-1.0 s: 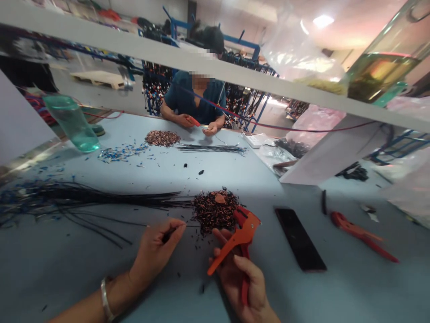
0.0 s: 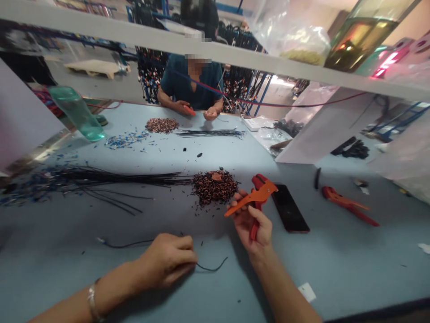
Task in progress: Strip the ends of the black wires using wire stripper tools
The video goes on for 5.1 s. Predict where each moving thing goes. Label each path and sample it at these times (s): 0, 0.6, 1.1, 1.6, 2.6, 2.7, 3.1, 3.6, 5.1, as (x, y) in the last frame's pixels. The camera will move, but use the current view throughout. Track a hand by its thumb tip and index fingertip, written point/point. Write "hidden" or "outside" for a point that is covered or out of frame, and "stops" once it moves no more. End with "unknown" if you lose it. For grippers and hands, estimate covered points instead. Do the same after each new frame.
red and orange wire stripper: (257, 198) (252, 199) (250, 199) (250, 199) (231, 209) (228, 208) (230, 209) (228, 211) (214, 223)
thin black wire: (155, 240) (141, 221) hidden hidden hidden hidden hidden hidden hidden
thin black wire: hidden hidden hidden (151, 203) (143, 222) (143, 220) (146, 217) (142, 217) (143, 212)
left hand: (194, 256)/(194, 265) (172, 227)/(178, 232) (185, 198)/(192, 202) (193, 202)/(199, 206) (205, 223)/(211, 224) (200, 221)/(208, 221) (200, 219)/(207, 217) (187, 205)/(192, 206) (188, 205)/(194, 207)
right hand: (251, 208)/(250, 193) (247, 208)/(246, 195) (246, 207)/(245, 196) (246, 207)/(245, 196) (231, 224)/(225, 209) (229, 225)/(222, 212) (228, 225)/(221, 211) (227, 228)/(219, 212) (213, 250)/(204, 232)

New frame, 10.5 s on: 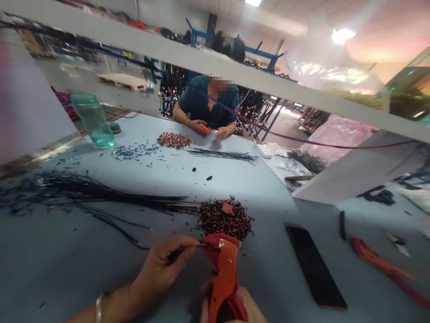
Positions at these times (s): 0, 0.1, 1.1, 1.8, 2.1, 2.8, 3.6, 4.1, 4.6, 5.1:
red and orange wire stripper: hidden (229, 277) (225, 284) (226, 285) (226, 285) (228, 286) (228, 286) (227, 285) (226, 284) (231, 276)

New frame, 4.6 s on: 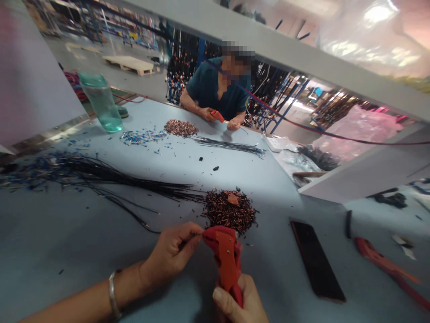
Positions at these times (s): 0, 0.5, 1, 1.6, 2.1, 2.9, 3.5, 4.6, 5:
red and orange wire stripper: (228, 268) (234, 262) (233, 265) (211, 271) (213, 268) (236, 265) (209, 278) (214, 270) (214, 267)
thin black wire: (151, 231) (150, 231) (150, 231) (152, 232) (154, 232) (152, 234) (160, 241) stops
left hand: (202, 237)/(208, 244) (201, 232)/(202, 239) (205, 233)/(203, 242) (209, 231)/(204, 240) (209, 237)/(208, 247) (209, 239)/(203, 248) (220, 263)/(209, 264) (228, 280)/(223, 277) (224, 280)/(222, 274)
right hand: (218, 290)/(224, 296) (230, 295)/(220, 269) (231, 288)/(230, 262) (230, 279)/(229, 252) (232, 278)/(230, 251) (229, 290)/(227, 270) (230, 288)/(228, 255) (234, 284)/(226, 274) (234, 285)/(226, 276)

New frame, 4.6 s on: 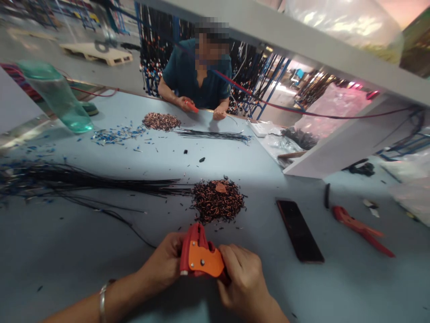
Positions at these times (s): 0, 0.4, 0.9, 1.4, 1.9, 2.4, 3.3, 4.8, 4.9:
red and orange wire stripper: (206, 259) (206, 257) (212, 254) (227, 246) (221, 247) (216, 251) (216, 256) stops
thin black wire: (148, 243) (147, 245) (139, 237) (128, 240) (125, 238) (127, 240) stops
left hand: (217, 267)/(213, 265) (215, 267)/(213, 262) (195, 227)/(197, 234) (192, 225)/(195, 228) (190, 222)/(191, 230) (191, 226)/(196, 230) (189, 230)/(197, 234) (191, 232)/(197, 240) (191, 233)/(197, 240)
right hand: (226, 269)/(218, 261) (227, 269)/(219, 262) (231, 254)/(226, 236) (234, 252)/(234, 230) (232, 290)/(209, 251) (225, 293)/(205, 262) (222, 289)/(204, 271) (222, 289)/(213, 274) (222, 287)/(213, 274)

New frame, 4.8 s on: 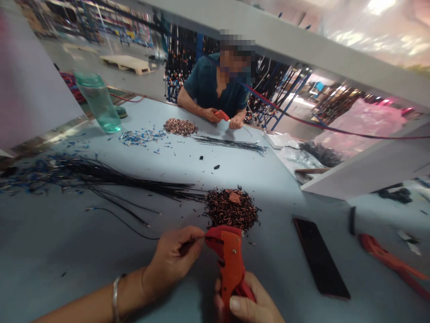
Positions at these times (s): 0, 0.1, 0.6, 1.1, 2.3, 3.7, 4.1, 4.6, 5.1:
red and orange wire stripper: (231, 269) (231, 269) (232, 269) (232, 268) (210, 281) (214, 272) (215, 269) (215, 262) (215, 260)
thin black wire: (146, 237) (146, 237) (147, 237) (148, 238) (156, 239) (162, 242) stops
left hand: (204, 238)/(209, 247) (204, 239)/(209, 247) (206, 239)/(211, 248) (204, 240)/(210, 249) (216, 252)/(211, 252) (227, 272)/(224, 272) (230, 275)/(223, 275) (223, 273)/(222, 272) (221, 269)/(222, 269)
right hand: (235, 306)/(224, 287) (235, 304)/(224, 287) (234, 303)/(228, 288) (228, 295)/(228, 292) (230, 286)/(226, 255) (234, 281)/(231, 252) (237, 277)/(229, 264) (238, 280)/(228, 269) (239, 275)/(229, 266)

